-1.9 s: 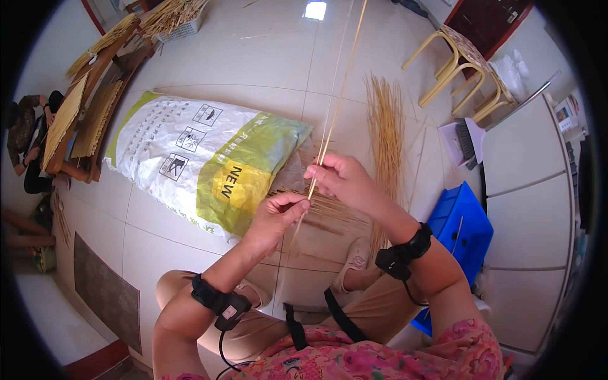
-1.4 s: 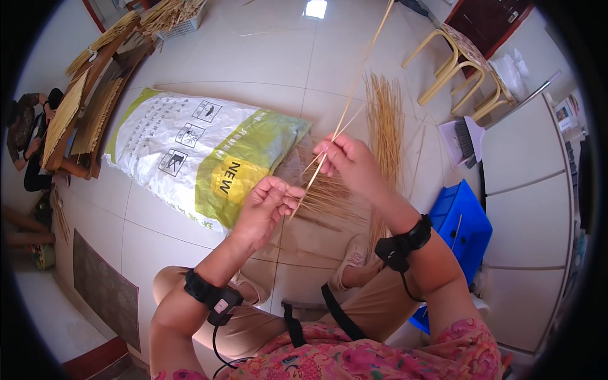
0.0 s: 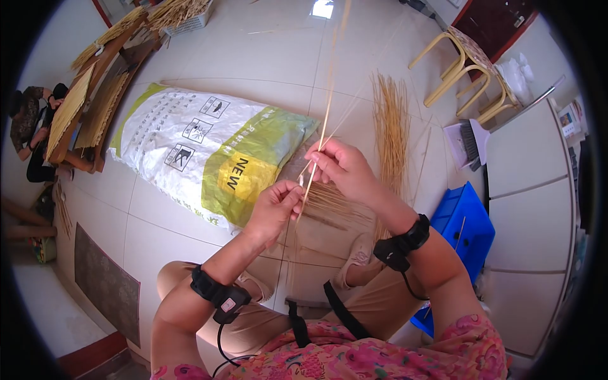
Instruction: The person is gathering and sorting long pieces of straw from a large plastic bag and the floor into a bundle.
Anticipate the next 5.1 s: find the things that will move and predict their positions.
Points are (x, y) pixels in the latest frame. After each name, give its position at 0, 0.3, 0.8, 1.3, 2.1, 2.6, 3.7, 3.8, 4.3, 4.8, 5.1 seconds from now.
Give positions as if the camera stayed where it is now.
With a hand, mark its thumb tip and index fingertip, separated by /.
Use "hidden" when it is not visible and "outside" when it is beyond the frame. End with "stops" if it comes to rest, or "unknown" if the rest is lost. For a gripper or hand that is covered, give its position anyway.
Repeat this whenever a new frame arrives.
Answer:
long straw stalk: (328, 109) (348, 107) (343, 109) (331, 107) (341, 106) (333, 109) (352, 107) (350, 105) (336, 105) (323, 109) (336, 109)
thin straw stalk: (346, 116) (352, 118) (343, 116) (335, 114) (349, 115) (342, 125) (334, 138) (333, 136) (321, 144) (313, 155) (311, 151)
left hand: (301, 188)/(305, 194) (289, 195)/(292, 200) (305, 200)/(310, 198) (308, 203)/(310, 204) (306, 213)/(309, 212) (308, 207)/(311, 210) (292, 208)/(294, 216) (300, 208)/(302, 217) (308, 210)/(313, 210) (306, 208)/(306, 210) (302, 218)/(301, 219)
right hand: (313, 157)/(308, 160) (332, 135)/(326, 138) (323, 140)/(325, 145) (313, 150)/(316, 155) (326, 138)/(322, 140) (321, 142)/(316, 147) (338, 131)/(327, 134) (340, 127)/(329, 132) (331, 132)/(319, 137) (312, 158)/(307, 161) (320, 145)/(313, 148)

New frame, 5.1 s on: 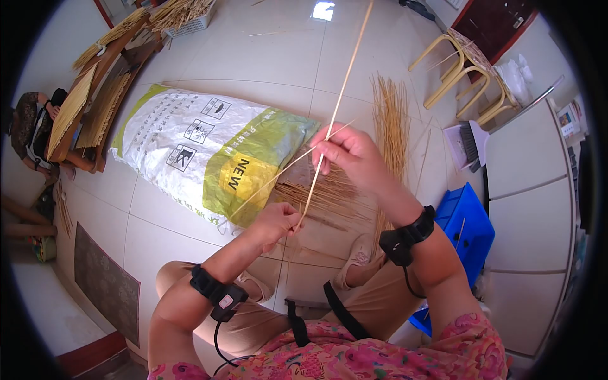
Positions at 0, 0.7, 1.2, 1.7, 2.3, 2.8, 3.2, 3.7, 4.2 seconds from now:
long straw stalk: (336, 110) (327, 114) (326, 107) (351, 110) (367, 116) (343, 102) (342, 96) (415, 82) hidden
thin straw stalk: (312, 150) (313, 148) (319, 141) (321, 146) (338, 127) (351, 112) (279, 138) (273, 156) hidden
left hand: (302, 217)/(301, 218) (304, 203)/(308, 205) (300, 199)/(303, 204) (284, 186)/(291, 191) (286, 192)/(282, 201) (284, 189)/(279, 171) (281, 175)/(286, 177) (267, 179)/(264, 169) (279, 189)/(267, 166)
right hand: (321, 145)/(313, 147) (313, 151)/(312, 153) (310, 152)/(311, 154) (316, 150)/(317, 150) (364, 108)/(360, 114) (330, 131)/(329, 134) (329, 135)/(321, 133) (404, 87)/(395, 82) (439, 171)/(438, 172)

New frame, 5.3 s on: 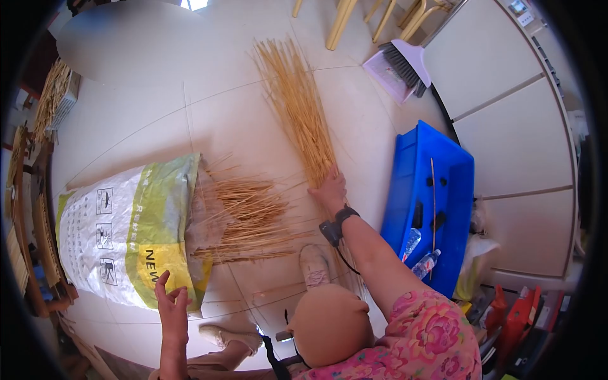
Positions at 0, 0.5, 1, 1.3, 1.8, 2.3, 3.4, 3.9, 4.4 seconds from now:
small straw bundle: (319, 166) (346, 169) (360, 157) stops
few loose straws: hidden (299, 119) (299, 119) (299, 119) (356, 125) hidden hidden hidden hidden
left hand: (184, 292)/(167, 273) (184, 293)/(168, 274) (187, 291)/(169, 272) (186, 288)/(169, 271) (187, 288)/(170, 270) (182, 309)/(168, 292) (165, 318)/(152, 303) (183, 295)/(166, 279) (191, 316)/(178, 299)
right hand: (311, 191)/(337, 165) (346, 193)/(354, 188) (354, 184)/(370, 166) (309, 155)/(308, 144) (354, 168)/(359, 168) (326, 189)/(327, 184) (290, 248)/(296, 243) (310, 277)/(314, 267) (311, 215)/(309, 205)

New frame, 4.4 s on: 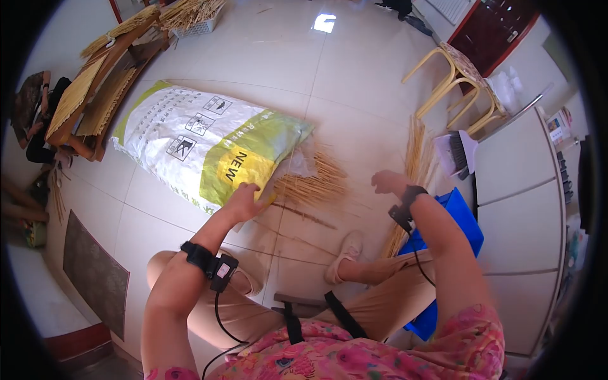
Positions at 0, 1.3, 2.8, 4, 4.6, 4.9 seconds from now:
large straw bundle: (312, 180) (312, 180) (293, 179) (293, 181) (288, 181) (285, 182)
left hand: (261, 204)/(257, 188) (244, 114)/(238, 101) (241, 123)/(240, 116) (240, 126)/(238, 120) stops
right hand: (376, 190)/(377, 186) (311, 175)/(320, 164) (305, 164)/(313, 166) (303, 163)/(305, 157) (288, 183)/(297, 147) (285, 197)/(289, 161)

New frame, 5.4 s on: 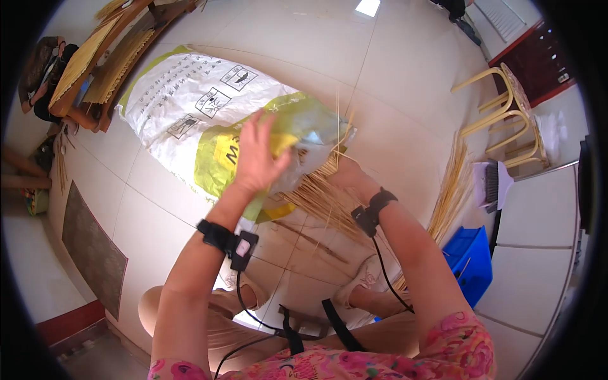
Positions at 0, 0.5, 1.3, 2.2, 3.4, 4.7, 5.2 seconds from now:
white and green plastic sack: (228, 123) (232, 133) (243, 136) (247, 136) (236, 136) stops
large straw bundle: (318, 190) (332, 189) (366, 181) (371, 184) (413, 206) (411, 238) (393, 225)
left hand: (281, 142)/(274, 114) (323, 213)/(338, 199) (318, 186)/(322, 175) (314, 169)/(319, 152) (341, 237)/(338, 202) (376, 202)/(383, 195) (366, 199)/(372, 200)
right hand: (331, 175)/(334, 169) (326, 179)/(326, 176) (384, 196)/(381, 183) (405, 209)/(406, 200) (484, 269)/(484, 259) (431, 231)/(423, 222) (376, 234)/(383, 198)

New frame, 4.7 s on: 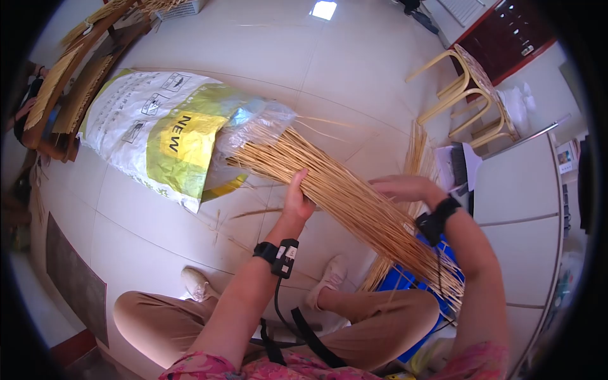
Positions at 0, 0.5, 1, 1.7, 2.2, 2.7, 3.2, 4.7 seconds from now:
white and green plastic sack: (176, 131) (176, 131) (170, 126) (169, 128) (164, 125) (173, 123) (176, 125) (161, 134)
large straw bundle: (356, 207) (334, 196) (336, 173) (357, 161) (369, 188) (377, 202) (377, 206) (365, 264)
left hand: (305, 168)/(315, 164) (297, 171)/(308, 175) (229, 153)/(229, 139) (243, 171)/(240, 173) (222, 133)/(221, 112) (236, 140)/(241, 122) (244, 146)/(242, 141) (116, 209)/(119, 187)
right hand: (374, 189)/(368, 189) (315, 208)/(317, 169) (368, 193)/(356, 163) (439, 194)/(429, 169) (473, 224)/(469, 202) (486, 233)/(479, 217) (492, 241)/(486, 225) (533, 285)/(523, 262)

